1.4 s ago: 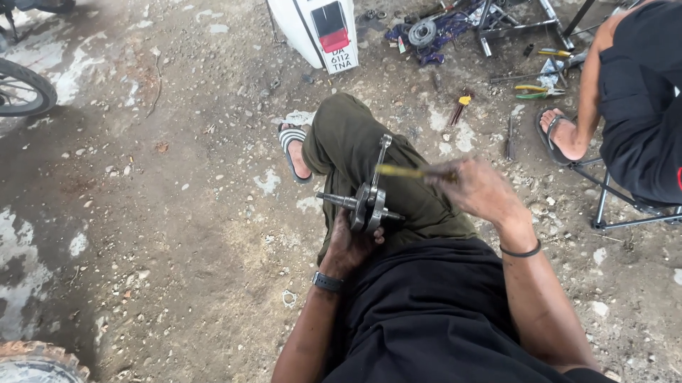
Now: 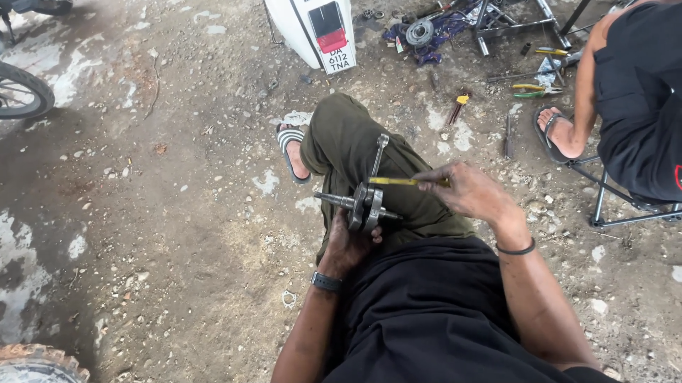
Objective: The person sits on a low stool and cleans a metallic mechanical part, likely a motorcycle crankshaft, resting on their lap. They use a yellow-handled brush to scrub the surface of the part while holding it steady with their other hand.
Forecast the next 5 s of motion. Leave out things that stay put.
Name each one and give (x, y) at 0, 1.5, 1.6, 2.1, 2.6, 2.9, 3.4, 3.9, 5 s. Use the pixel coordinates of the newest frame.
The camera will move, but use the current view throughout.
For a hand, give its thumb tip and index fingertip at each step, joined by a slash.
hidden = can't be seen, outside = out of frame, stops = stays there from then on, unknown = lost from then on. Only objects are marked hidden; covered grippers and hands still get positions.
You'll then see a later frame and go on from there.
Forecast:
yellow-handled brush: (410, 182) (412, 174) (412, 180) (410, 184) (411, 183) (410, 185) (411, 185) (413, 177) (415, 168)

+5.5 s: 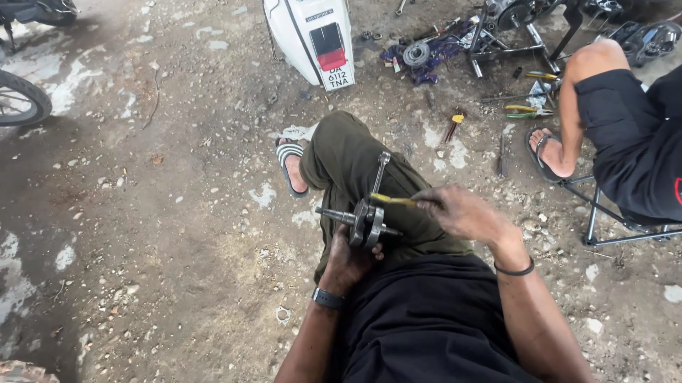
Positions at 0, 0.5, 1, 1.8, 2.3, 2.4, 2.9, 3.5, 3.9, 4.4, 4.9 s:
yellow-handled brush: (410, 202) (411, 203) (419, 187) (409, 201) (409, 205) (412, 194) (409, 203) (411, 196) (412, 194) (414, 181) (409, 199)
left hand: (354, 218)/(369, 228) (354, 216)/(370, 228) (327, 207)/(368, 222) (355, 214)/(371, 226) stops
right hand: (423, 203)/(410, 203) (423, 202)/(408, 196) (430, 192)/(419, 183) (424, 210)/(407, 201) (423, 205)/(407, 198) (424, 203)/(410, 194) (423, 203)/(409, 198) (421, 200)/(408, 193) (421, 197)/(410, 191) (425, 197)/(412, 192) (415, 202)/(404, 195)

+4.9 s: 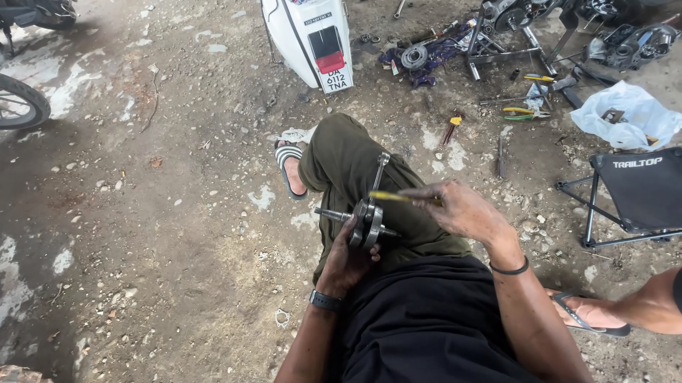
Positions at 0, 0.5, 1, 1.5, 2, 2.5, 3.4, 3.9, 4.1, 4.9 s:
yellow-handled brush: (408, 199) (408, 198) (410, 186) (411, 191) (407, 203) (410, 197) (410, 200) (408, 202) (411, 186) (415, 179)

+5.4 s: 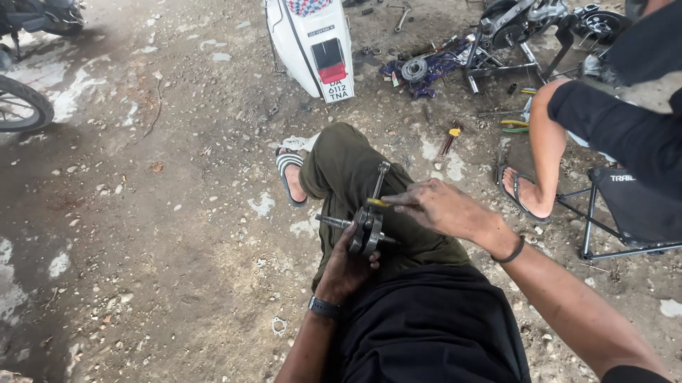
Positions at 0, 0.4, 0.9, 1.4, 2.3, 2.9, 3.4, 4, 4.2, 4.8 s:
yellow-handled brush: (413, 207) (412, 195) (409, 204) (414, 192) (418, 188) (422, 175) (413, 164) (415, 148) (409, 160) (413, 156)
right hand: (398, 203)/(390, 198) (402, 204)/(393, 201) (394, 203)/(387, 199) (394, 194)/(390, 190) (388, 192)/(396, 191) (393, 188)/(396, 183) (386, 190)/(394, 185) (388, 178)/(395, 170) (385, 186)/(392, 179) (381, 186)/(394, 179)

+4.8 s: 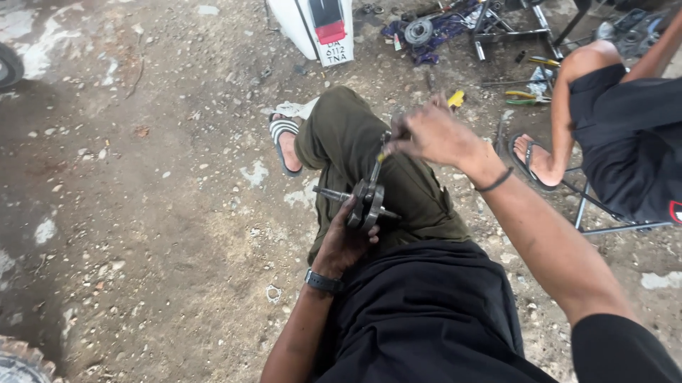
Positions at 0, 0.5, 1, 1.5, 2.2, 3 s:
yellow-handled brush: (419, 128) (414, 139) (404, 141) (407, 139) (421, 125) (420, 127)

